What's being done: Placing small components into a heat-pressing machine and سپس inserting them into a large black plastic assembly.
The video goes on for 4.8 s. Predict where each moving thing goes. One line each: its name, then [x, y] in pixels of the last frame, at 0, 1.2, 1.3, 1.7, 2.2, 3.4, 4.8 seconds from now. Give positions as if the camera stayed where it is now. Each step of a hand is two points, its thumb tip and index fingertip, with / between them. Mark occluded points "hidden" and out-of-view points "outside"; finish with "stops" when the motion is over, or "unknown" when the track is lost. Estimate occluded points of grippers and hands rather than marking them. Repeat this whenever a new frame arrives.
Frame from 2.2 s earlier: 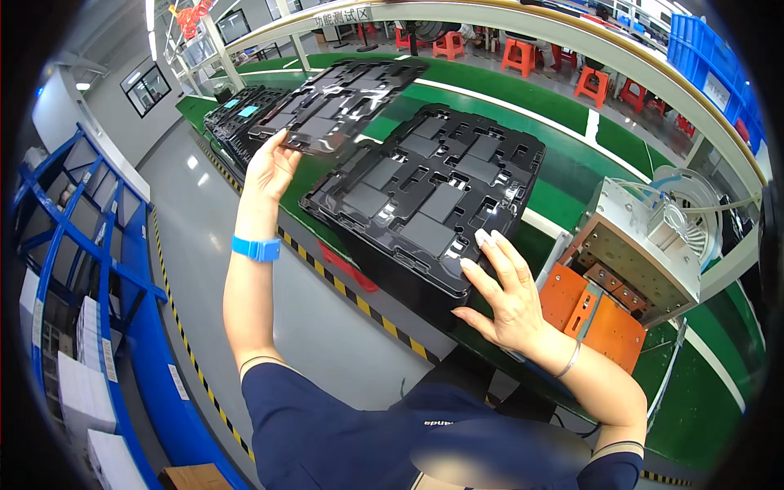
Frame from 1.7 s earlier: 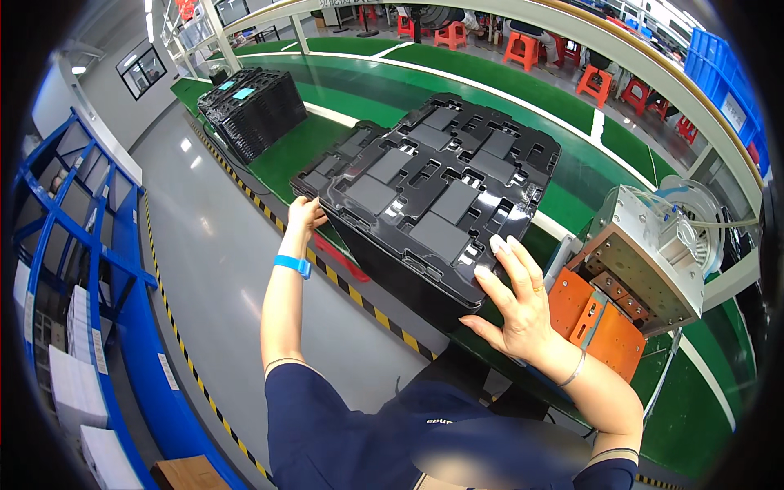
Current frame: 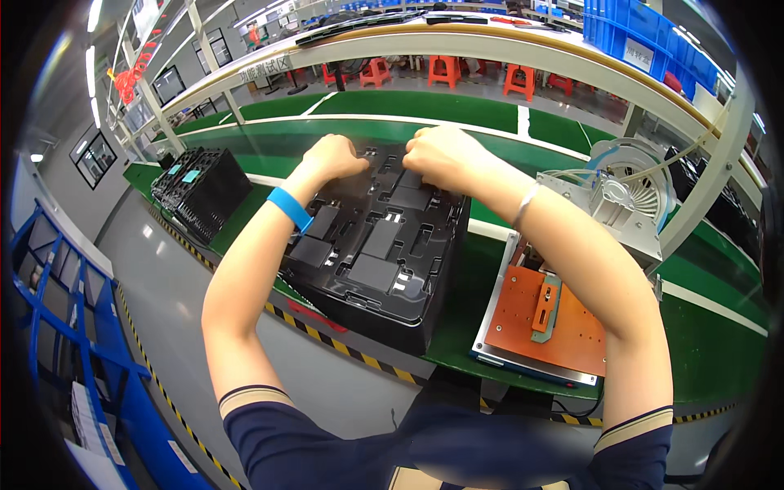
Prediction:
flat dark battery cell: [413, 175] [558, 327] [557, 328] [553, 336] [557, 334] [570, 300] [348, 170]
flat dark battery cell: [353, 165] [429, 179] [429, 179] [429, 179] [429, 179] [429, 179] [547, 283]
left hand: [365, 167]/[349, 160] [490, 351]/[473, 337] [515, 394]/[516, 373] [533, 386]/[548, 348] [533, 384]/[546, 345] [523, 350]/[534, 312] [352, 168]/[357, 157]
right hand: [425, 170]/[427, 166] [570, 347]/[567, 330] [568, 333]/[567, 321] [561, 331]/[564, 317] [561, 338]/[570, 314] [576, 319]/[584, 305] [559, 304]/[549, 277]

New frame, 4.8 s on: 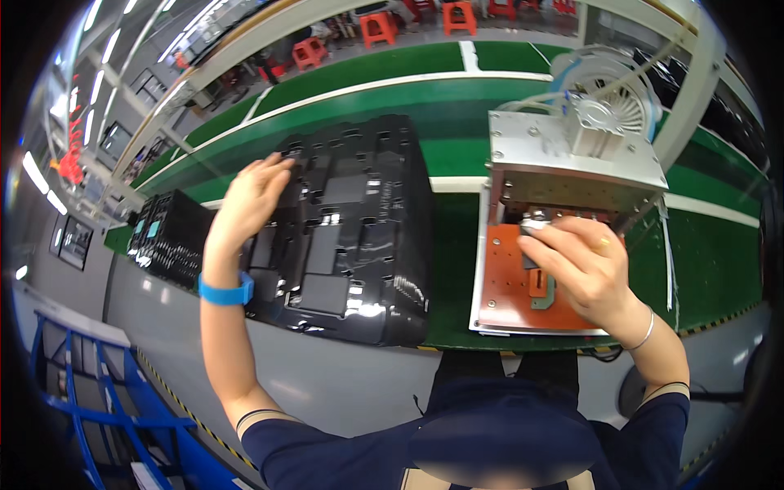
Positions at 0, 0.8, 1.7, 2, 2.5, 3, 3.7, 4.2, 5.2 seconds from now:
flat dark battery cell: [534, 245] [561, 286] [559, 270] [559, 252] [565, 248] [440, 169] [347, 155] stops
flat dark battery cell: [321, 250] [321, 250] [321, 250] [321, 250] [321, 250] [321, 250] [321, 250] [416, 263] [556, 279]
flat dark battery cell: [262, 247] [262, 247] [262, 247] [262, 247] [262, 247] [262, 247] [262, 247] [266, 226] [348, 219]
left hand: [285, 172]/[288, 157] [548, 357]/[564, 306] [525, 326]/[517, 286] [521, 326]/[516, 293] [522, 320]/[519, 289] [489, 409]/[503, 406] [259, 257]/[246, 241] [269, 241]/[252, 236] [488, 382]/[474, 370]
right hand: [554, 263]/[535, 237] [569, 279]/[566, 267] [563, 301]/[571, 277] [562, 280]/[569, 260] [576, 264]/[579, 252] [458, 187]/[446, 146] [357, 245]/[348, 233] [323, 253]/[329, 247] [575, 278]/[574, 266]

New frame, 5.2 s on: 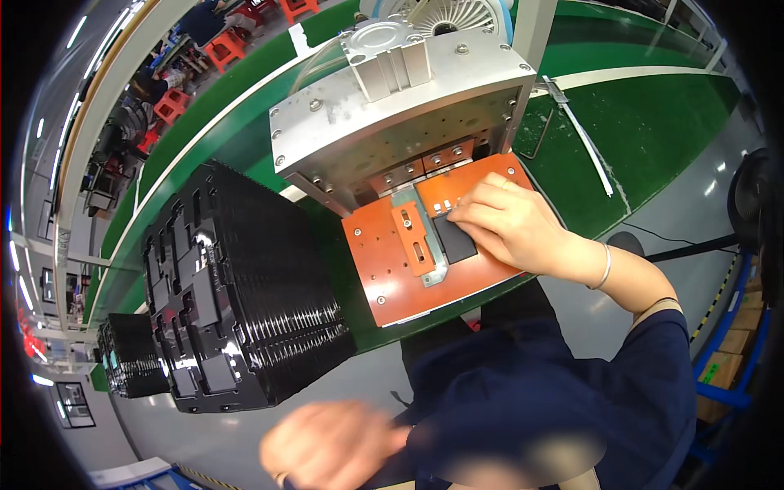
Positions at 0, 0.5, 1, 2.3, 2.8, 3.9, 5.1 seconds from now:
flat dark battery cell: [454, 238] [465, 239] [464, 237] [444, 245] [146, 347] [170, 332] [170, 332]
flat dark battery cell: [205, 296] [205, 296] [205, 296] [205, 296] [221, 284] [461, 235] [455, 212]
left hand: [403, 391]/[380, 387] [484, 307]/[466, 250] [461, 305]/[435, 259] [444, 292]/[413, 261] [163, 352]/[139, 349] [477, 319]/[468, 268] [439, 303]/[416, 259]
right hand: [479, 225]/[470, 214] [467, 223]/[457, 210] [483, 256]/[476, 224] [462, 256]/[475, 234] [261, 273]/[222, 266] [473, 226]/[462, 214] [473, 243]/[471, 222]

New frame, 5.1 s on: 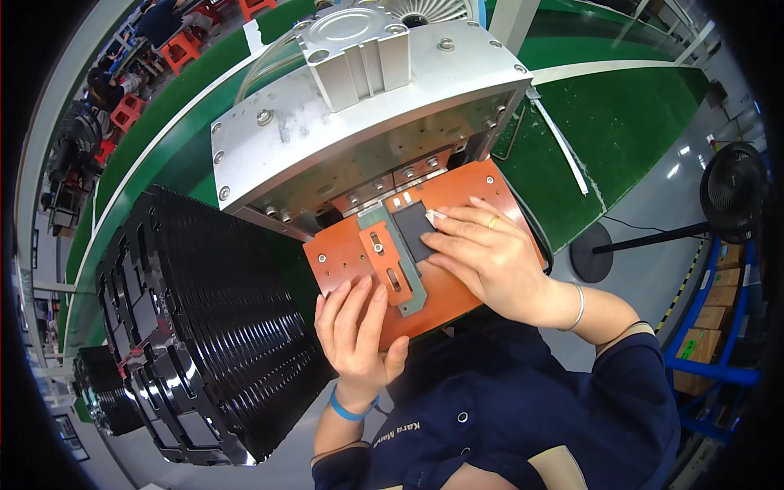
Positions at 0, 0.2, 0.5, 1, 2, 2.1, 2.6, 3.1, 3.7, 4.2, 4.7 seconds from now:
black plastic tray: [141, 333] [141, 333] [141, 333] [141, 333] [148, 348] [139, 361] [131, 332] [123, 366] [153, 349] [160, 353] hidden
flat dark battery cell: [416, 230] [409, 221] [410, 218] [413, 222] [155, 393] [155, 393] hidden hidden hidden hidden hidden
left hand: [409, 336]/[376, 288] [407, 337]/[382, 293] [404, 337]/[386, 296] [398, 415]/[416, 410] [142, 445]/[134, 420] [139, 467]/[127, 437] [122, 426]/[119, 405] [127, 417]/[125, 403] [192, 389]/[179, 396] [210, 377]/[185, 389] [105, 312]/[96, 304]
right hand: [438, 262]/[435, 238] [430, 248]/[428, 226] [436, 267]/[420, 244] [437, 233]/[427, 215] [278, 439]/[217, 415] [269, 438]/[214, 416] [259, 453]/[205, 451] [303, 421]/[247, 426] [302, 411]/[253, 423] [300, 422]/[248, 431] [155, 250]/[143, 242]

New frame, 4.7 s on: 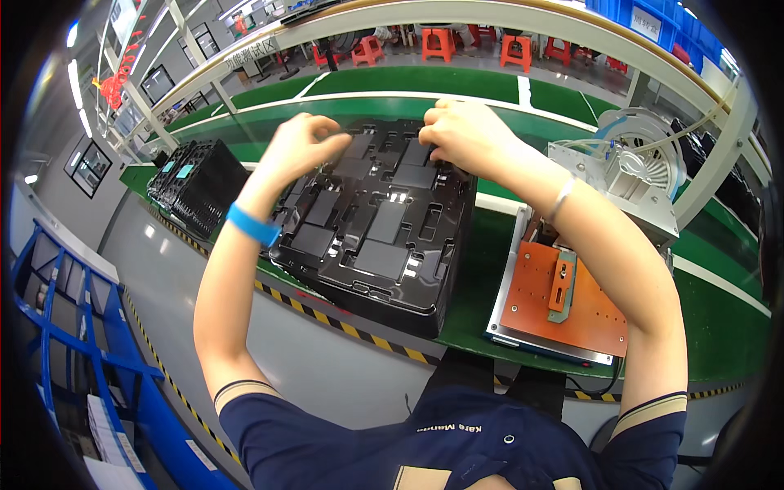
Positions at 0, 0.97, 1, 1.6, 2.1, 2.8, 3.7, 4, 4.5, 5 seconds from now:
flat dark battery cell: [416, 152] [557, 254] [570, 267] [573, 310] [567, 309] [575, 285] [577, 280] [551, 341] [345, 133] [351, 149]
flat dark battery cell: [358, 145] [441, 165] [443, 164] [451, 158] [451, 158] [451, 158] [451, 158] [451, 158] [449, 166] [558, 278]
left hand: [342, 142]/[328, 131] [445, 148]/[426, 160] [445, 152]/[421, 161] [546, 360]/[559, 326] [544, 366]/[562, 324] [536, 339]/[534, 299] [532, 334]/[538, 302] [531, 350]/[540, 316] [340, 143]/[338, 135] [337, 164]/[341, 137]
right hand: [437, 157]/[436, 146] [569, 258]/[560, 234] [583, 277]/[578, 256] [583, 308]/[580, 297] [573, 311]/[574, 292] [571, 314]/[582, 295] [586, 293]/[596, 286] [554, 347]/[566, 334] [471, 174]/[444, 151] [569, 294]/[557, 269]

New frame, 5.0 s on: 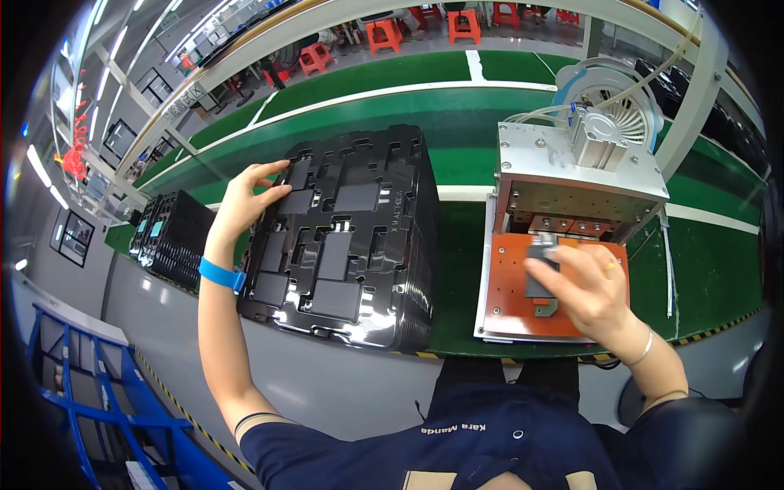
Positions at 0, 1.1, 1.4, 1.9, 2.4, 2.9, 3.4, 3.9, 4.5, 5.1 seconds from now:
flat dark battery cell: [541, 272] [564, 289] [565, 288] [566, 259] [571, 256] [576, 252] [365, 162] [357, 162] stops
flat dark battery cell: [334, 255] [334, 255] [334, 255] [334, 255] [334, 255] [334, 255] [334, 255] [334, 255] [345, 261] [578, 285]
flat dark battery cell: [273, 250] [273, 250] [273, 250] [273, 250] [273, 250] [273, 250] [273, 250] [273, 250] [277, 238] [378, 213]
left hand: [288, 193]/[286, 162] [543, 359]/[558, 314] [546, 358]/[555, 313] [530, 340]/[527, 297] [531, 338]/[530, 301] [505, 390]/[522, 385] [476, 401]/[489, 397] [271, 250]/[254, 235] [270, 228]/[259, 229] [375, 216]/[358, 199]
right hand: [558, 284]/[539, 262] [568, 283]/[567, 265] [568, 282]/[567, 254] [565, 290]/[572, 270] [572, 307]/[565, 278] [576, 266]/[576, 245] [368, 170]/[370, 154] [366, 255]/[355, 239] [365, 236]/[367, 231] [591, 306]/[586, 290]

